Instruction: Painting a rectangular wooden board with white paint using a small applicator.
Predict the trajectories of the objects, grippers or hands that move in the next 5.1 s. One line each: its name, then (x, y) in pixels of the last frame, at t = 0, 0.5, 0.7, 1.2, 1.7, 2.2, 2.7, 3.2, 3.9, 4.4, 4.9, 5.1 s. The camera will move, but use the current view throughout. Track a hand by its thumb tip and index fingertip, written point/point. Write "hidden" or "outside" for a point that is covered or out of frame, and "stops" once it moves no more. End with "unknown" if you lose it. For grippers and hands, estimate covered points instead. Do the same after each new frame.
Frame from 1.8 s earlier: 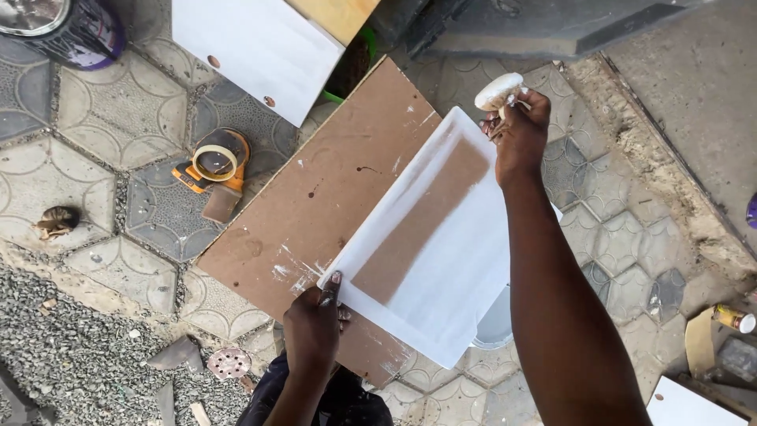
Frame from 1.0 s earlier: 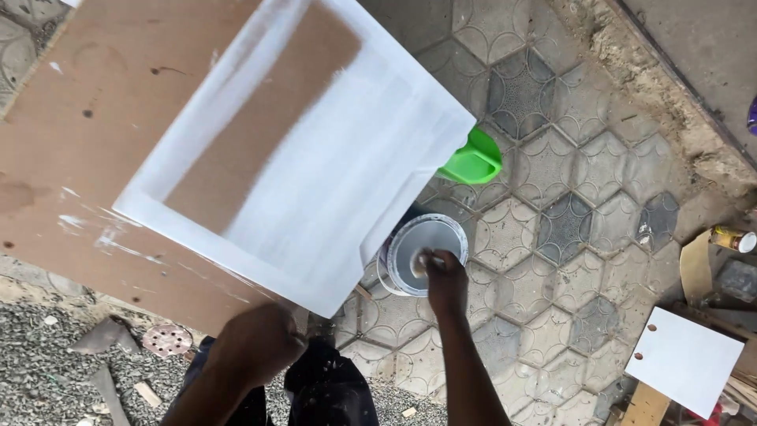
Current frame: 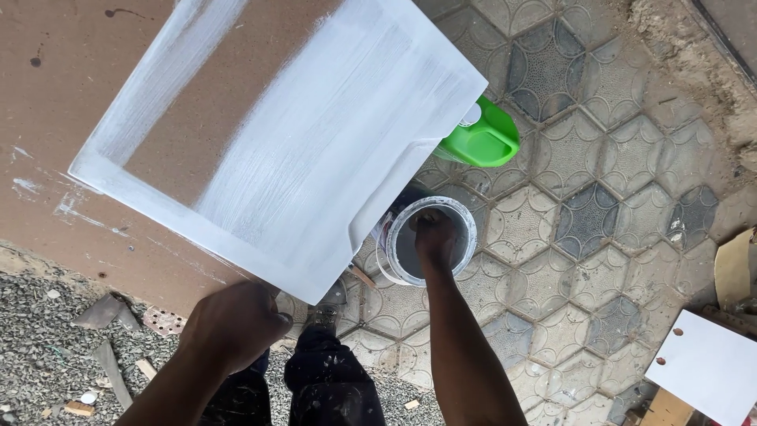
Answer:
small paint-soaked sponge applicator: (428, 218) (413, 237) (409, 243) (412, 243) (356, 212) (251, 127) (205, 155) (170, 194) (330, 29) outside outside (191, 147)
left hand: (278, 321)/(266, 330) (276, 324)/(259, 336) (274, 322)/(266, 334) (268, 321)/(271, 326) (270, 323)/(286, 306) (8, 157)/(30, 229) (40, 137)/(32, 213) (33, 127)/(6, 207) (24, 119)/(23, 205) (4, 133)/(28, 197) outside/(12, 193) outside/(17, 197)
right hand: (420, 224)/(409, 222) (427, 243)/(419, 234) (420, 241)/(418, 240) (416, 231)/(420, 238) (372, 210)/(359, 190) (252, 120)/(270, 89) (206, 151)/(216, 155) (171, 205)/(176, 199) (326, 14)/(334, 14) outside outside (201, 158)/(195, 155)

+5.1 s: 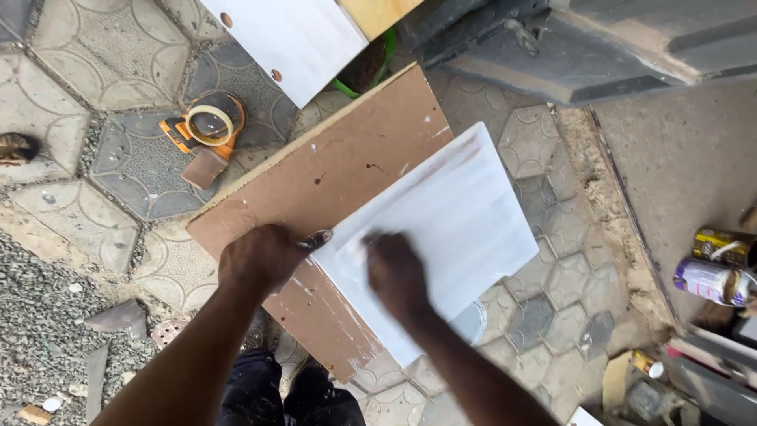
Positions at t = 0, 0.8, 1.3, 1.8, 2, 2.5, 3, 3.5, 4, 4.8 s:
small paint-soaked sponge applicator: (367, 245) (404, 200) (461, 173) (439, 175) (475, 139) (425, 185) (472, 238) (457, 354) (450, 311) (444, 319)
left hand: (311, 241)/(291, 268) (293, 231)/(291, 259) (293, 229)/(289, 261) (288, 224)/(288, 256) (284, 225)/(286, 258) (289, 230)/(283, 258) (289, 229)/(281, 261) (373, 420)/outside (422, 397)/(415, 377) (405, 410)/(402, 412)
right hand: (371, 254)/(369, 251) (407, 208)/(401, 204) (466, 168)/(469, 166) (441, 181)/(438, 177) (480, 134)/(484, 134) (426, 191)/(423, 189) (489, 234)/(514, 232) (464, 359)/(472, 351) (443, 316)/(438, 317) (453, 324)/(456, 321)

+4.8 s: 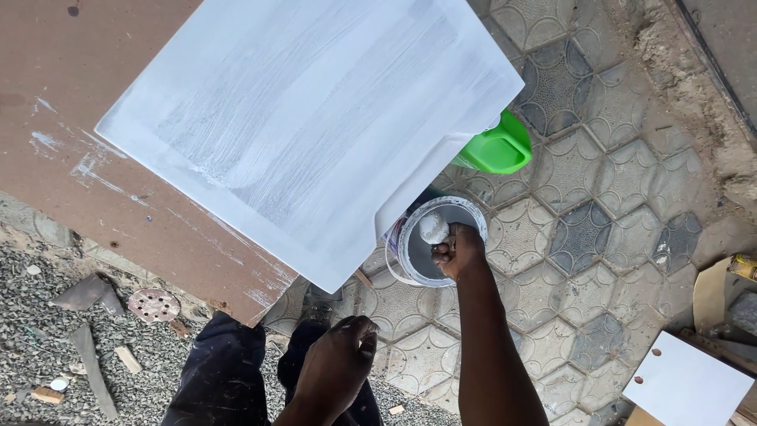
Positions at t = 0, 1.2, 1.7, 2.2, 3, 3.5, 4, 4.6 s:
small paint-soaked sponge applicator: (434, 230) (394, 228) (379, 193) (342, 204) (279, 312) (325, 270) (491, 101) (506, 20)
left hand: (369, 340)/(366, 343) (238, 267)/(221, 274) (244, 254)/(225, 258) (231, 255)/(225, 256) (235, 257)/(224, 253) (255, 258)/(244, 258) (235, 258)/(230, 255) (230, 267)/(228, 259)
right hand: (448, 234)/(450, 229) (410, 238)/(404, 212) (394, 201)/(386, 185) (354, 202)/(351, 193) (280, 328)/(271, 317) (330, 279)/(321, 272) (500, 95)/(507, 91) (516, 12)/(515, 7)

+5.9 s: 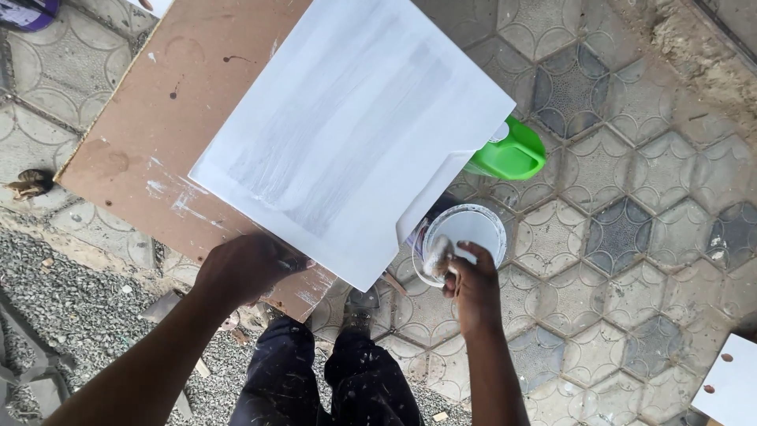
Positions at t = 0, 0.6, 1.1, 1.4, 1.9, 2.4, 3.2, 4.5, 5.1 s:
small paint-soaked sponge applicator: (439, 256) (454, 225) (458, 227) (456, 235) (459, 224) (450, 240) (473, 251) (478, 28) (416, 110)
left hand: (309, 261)/(292, 263) (424, 332)/(417, 332) (409, 328)/(402, 325) (406, 322)/(401, 315) (401, 323)/(392, 324) (400, 320)/(394, 319) (268, 258)/(256, 264) (247, 236)/(242, 232) (253, 232)/(244, 229)
right hand: (450, 257)/(457, 244) (441, 223)/(443, 223) (452, 229)/(443, 227) (469, 240)/(475, 240) (452, 224)/(448, 233) (463, 246)/(468, 246) (489, 246)/(477, 232) (481, 18)/(483, 14) (431, 110)/(431, 109)

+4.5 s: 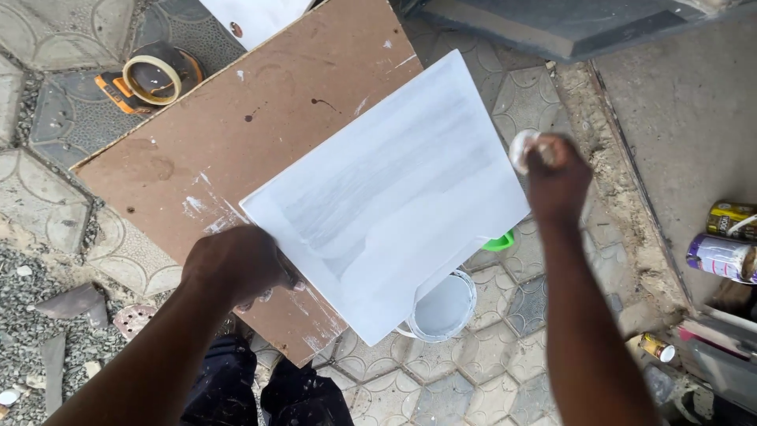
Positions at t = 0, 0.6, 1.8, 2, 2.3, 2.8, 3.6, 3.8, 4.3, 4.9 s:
small paint-soaked sponge applicator: (526, 151) (455, 194) (514, 128) (323, 269) (522, 111) (347, 299) (500, 260) (528, 183) (452, 317) (432, 285)
left hand: (290, 283)/(275, 273) (294, 279)/(277, 268) (295, 286)/(281, 281) (296, 289)/(289, 283) (295, 285)/(289, 286) (295, 286)/(290, 283) (434, 390)/(408, 414) (453, 384)/(420, 412) (417, 406)/(418, 403) (415, 401)/(406, 373)
right hand: (531, 145)/(534, 143) (468, 199)/(468, 198) (525, 122)/(531, 120) (315, 281)/(316, 271) (523, 117)/(529, 113) (361, 300)/(374, 282) (517, 257)/(522, 254) (544, 183)/(546, 178) (461, 321)/(460, 313) (428, 289)/(421, 290)

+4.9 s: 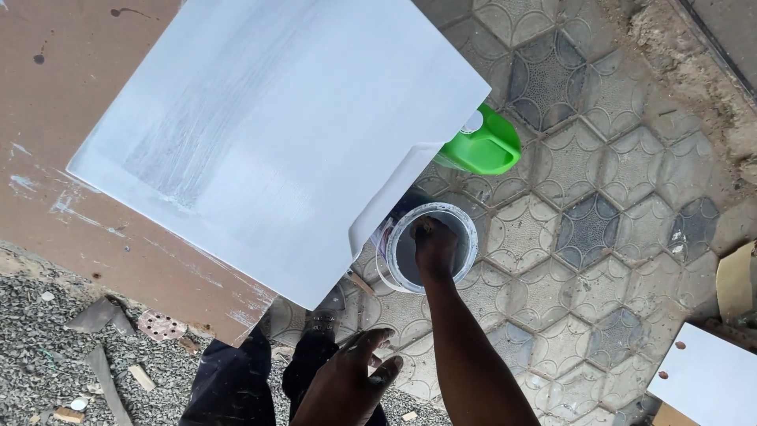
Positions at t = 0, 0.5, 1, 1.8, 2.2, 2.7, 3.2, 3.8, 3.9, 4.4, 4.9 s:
small paint-soaked sponge applicator: (425, 227) (414, 238) (409, 255) (426, 257) (276, 102) (247, 36) outside outside (306, 77) (228, 134) (136, 175)
left hand: (398, 364)/(389, 333) (396, 368)/(388, 338) (393, 374)/(386, 344) (184, 311)/(200, 310) (82, 217)/(62, 224) (60, 204)/(59, 207) (27, 189)/(38, 198) (26, 189)/(44, 195) (30, 190)/(45, 198) (43, 187)/(53, 193) (39, 197)/(34, 203)
right hand: (420, 233)/(413, 236) (427, 235)/(428, 237) (424, 250)/(424, 249) (445, 258)/(431, 237) (277, 96)/(298, 83) (249, 22)/(255, 23) outside outside (303, 81)/(305, 83) (230, 142)/(229, 146) (155, 206)/(117, 187)

